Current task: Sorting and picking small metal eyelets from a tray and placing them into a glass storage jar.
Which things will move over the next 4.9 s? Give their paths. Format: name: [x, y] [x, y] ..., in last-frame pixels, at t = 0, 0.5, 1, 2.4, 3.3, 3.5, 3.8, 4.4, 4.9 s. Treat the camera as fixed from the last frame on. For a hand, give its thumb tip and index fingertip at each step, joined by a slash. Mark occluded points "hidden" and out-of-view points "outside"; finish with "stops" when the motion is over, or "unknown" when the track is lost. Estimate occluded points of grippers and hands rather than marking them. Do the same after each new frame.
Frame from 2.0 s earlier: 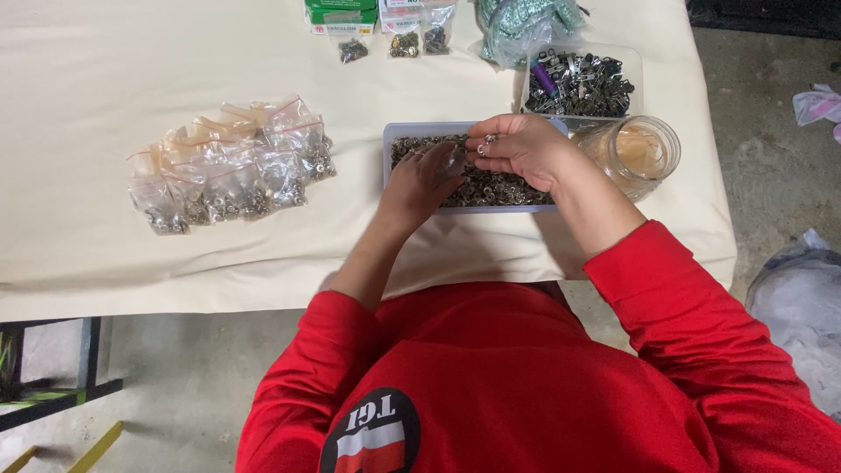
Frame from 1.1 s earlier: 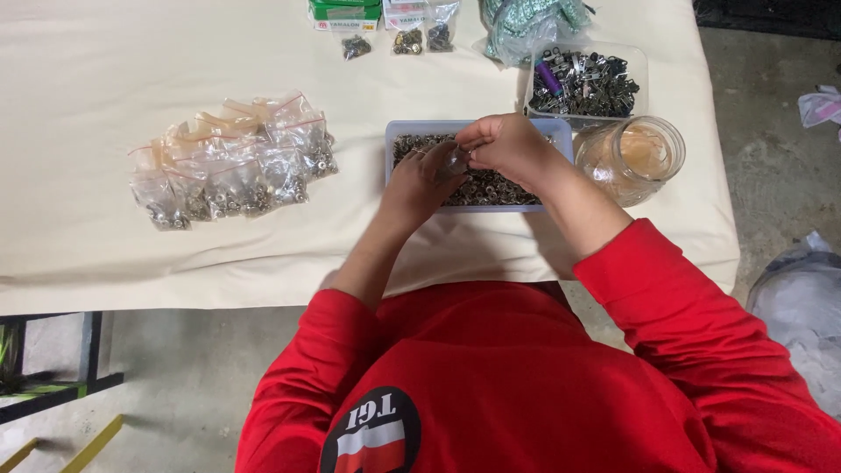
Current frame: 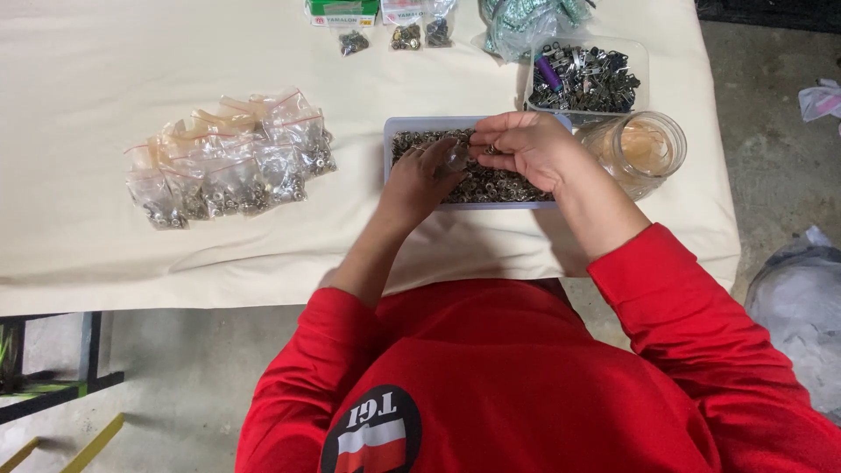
handful of metal eyelets: [490, 148] [467, 150] hidden [464, 150] [465, 149] [477, 144] [468, 151] [474, 150] [491, 149]
right hand: [494, 147]/[476, 129] [476, 144]/[464, 134] [472, 135]/[453, 127] [473, 148]/[458, 138] [475, 155]/[461, 140] [489, 146]/[481, 132] [475, 155]/[462, 143] [487, 152]/[464, 134] [499, 147]/[484, 128]

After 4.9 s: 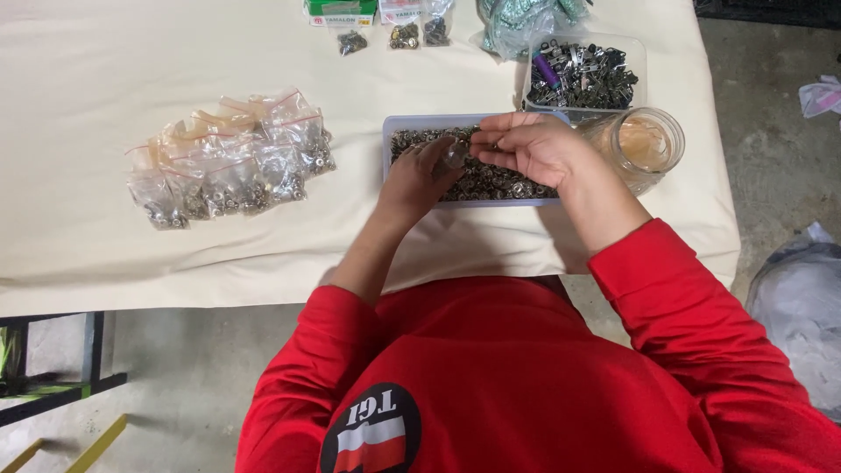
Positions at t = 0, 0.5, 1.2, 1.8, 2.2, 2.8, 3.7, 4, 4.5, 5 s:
small clear zip bag with eyelets: [452, 155] [450, 156] [455, 155] [451, 164] [434, 182] [304, 174] [318, 174] stops
empty small clear zip bag: hidden hidden hidden hidden hidden hidden [644, 138] [656, 122] [481, 242] [489, 234]
handful of metal eyelets: [489, 147] [467, 147] hidden hidden hidden hidden hidden hidden hidden hidden
left hand: [458, 167]/[452, 134] [459, 167]/[452, 135] [462, 171]/[456, 139] [463, 191]/[464, 181] [460, 199]/[461, 181] [292, 179]/[302, 177] [348, 166]/[337, 128] [470, 211]/[477, 187] [465, 206]/[479, 220] [491, 231]/[492, 214]
right hand: [497, 145]/[482, 126] [478, 143]/[462, 130] [478, 153]/[453, 138] [454, 139]/[459, 145] [442, 159]/[446, 161] [530, 188]/[520, 163] [639, 152]/[636, 148] [679, 119]/[682, 104] [498, 270]/[487, 259] [525, 238]/[515, 218]

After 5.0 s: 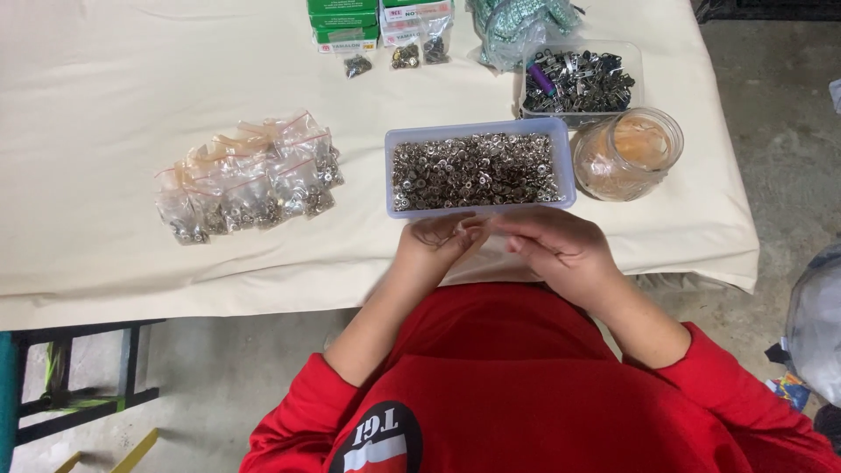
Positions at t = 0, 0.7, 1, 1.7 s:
empty small clear zip bag: [478, 236] [490, 273] [487, 272] [417, 230]
left hand: [483, 235]/[484, 219] [501, 281]/[498, 260] [489, 285]/[496, 263] [423, 236]/[413, 238]
right hand: [510, 239]/[499, 219] [481, 280]/[495, 292] [519, 259]/[492, 296] [446, 175]/[435, 177]

